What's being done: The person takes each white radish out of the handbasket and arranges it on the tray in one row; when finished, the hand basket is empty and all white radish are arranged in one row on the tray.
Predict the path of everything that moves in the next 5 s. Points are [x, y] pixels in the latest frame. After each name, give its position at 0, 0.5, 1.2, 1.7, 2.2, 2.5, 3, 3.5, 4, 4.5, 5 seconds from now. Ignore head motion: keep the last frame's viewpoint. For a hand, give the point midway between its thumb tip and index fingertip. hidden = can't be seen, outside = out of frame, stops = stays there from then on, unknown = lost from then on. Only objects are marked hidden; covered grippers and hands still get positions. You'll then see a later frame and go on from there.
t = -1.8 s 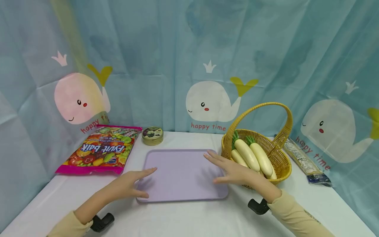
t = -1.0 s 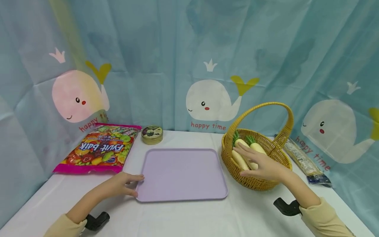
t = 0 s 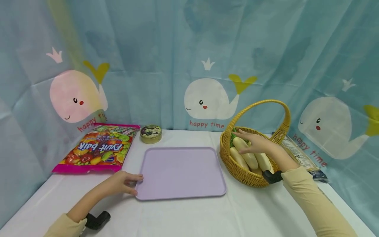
white radish with green leaves: [246, 153] [246, 153] [246, 153] [246, 155] [246, 153] [244, 154] [247, 151] [250, 154] [249, 157] [253, 172] [254, 185]
right hand: [234, 143] [231, 146] [234, 150] [236, 151] [235, 147] [235, 147] [238, 143] [243, 145] [242, 147] [245, 162] [245, 176]

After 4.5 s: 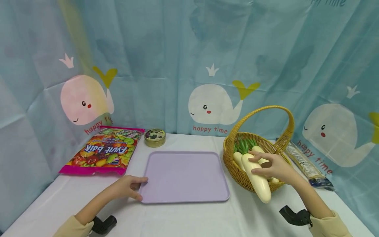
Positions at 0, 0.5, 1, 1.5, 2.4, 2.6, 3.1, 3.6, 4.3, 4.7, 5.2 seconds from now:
white radish with green leaves: [256, 176] [256, 189] [234, 183] [210, 173] [176, 170] [170, 172] [161, 176] [157, 178] stops
right hand: [249, 168] [248, 181] [226, 175] [202, 166] [166, 162] [160, 165] [151, 169] [148, 171] [145, 173] stops

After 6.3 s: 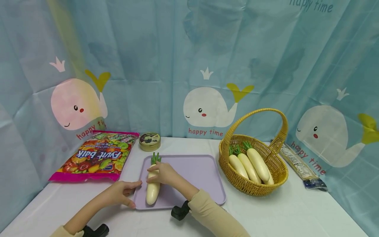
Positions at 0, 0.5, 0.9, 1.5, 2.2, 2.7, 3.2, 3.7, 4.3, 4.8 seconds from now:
right hand: [141, 178] [141, 178] [141, 179] [142, 176] [164, 164] [200, 158] [221, 152] [236, 151] [249, 148] [251, 152]

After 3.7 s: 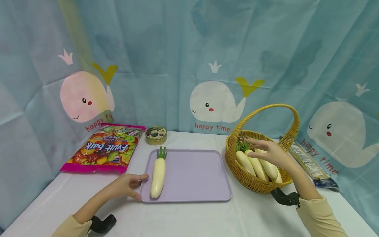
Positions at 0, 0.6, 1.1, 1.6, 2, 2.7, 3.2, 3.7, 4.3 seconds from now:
right hand: [244, 148] [257, 145] [259, 149] [258, 154] stops

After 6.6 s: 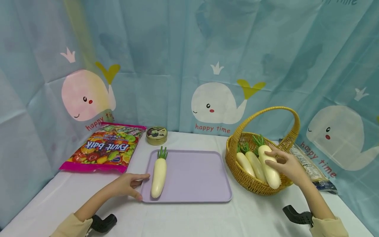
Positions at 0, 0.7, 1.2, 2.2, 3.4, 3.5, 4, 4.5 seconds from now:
white radish with green leaves: [269, 166] [270, 174] [271, 184] [266, 189] [236, 181] [233, 180] [221, 171] [205, 167]
right hand: [264, 158] [265, 167] [264, 177] [259, 181] [230, 173] [227, 172] [214, 164] [198, 160]

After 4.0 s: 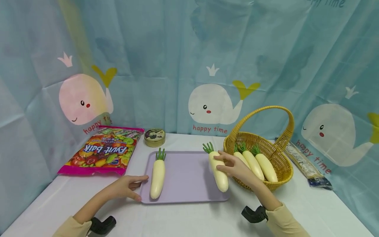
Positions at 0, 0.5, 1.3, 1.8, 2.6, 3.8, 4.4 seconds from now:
white radish with green leaves: [219, 170] [203, 167] [186, 171] [178, 174] [174, 178] [170, 179] [170, 179]
right hand: [212, 163] [196, 160] [176, 166] [168, 169] [163, 175] [162, 171] [172, 165]

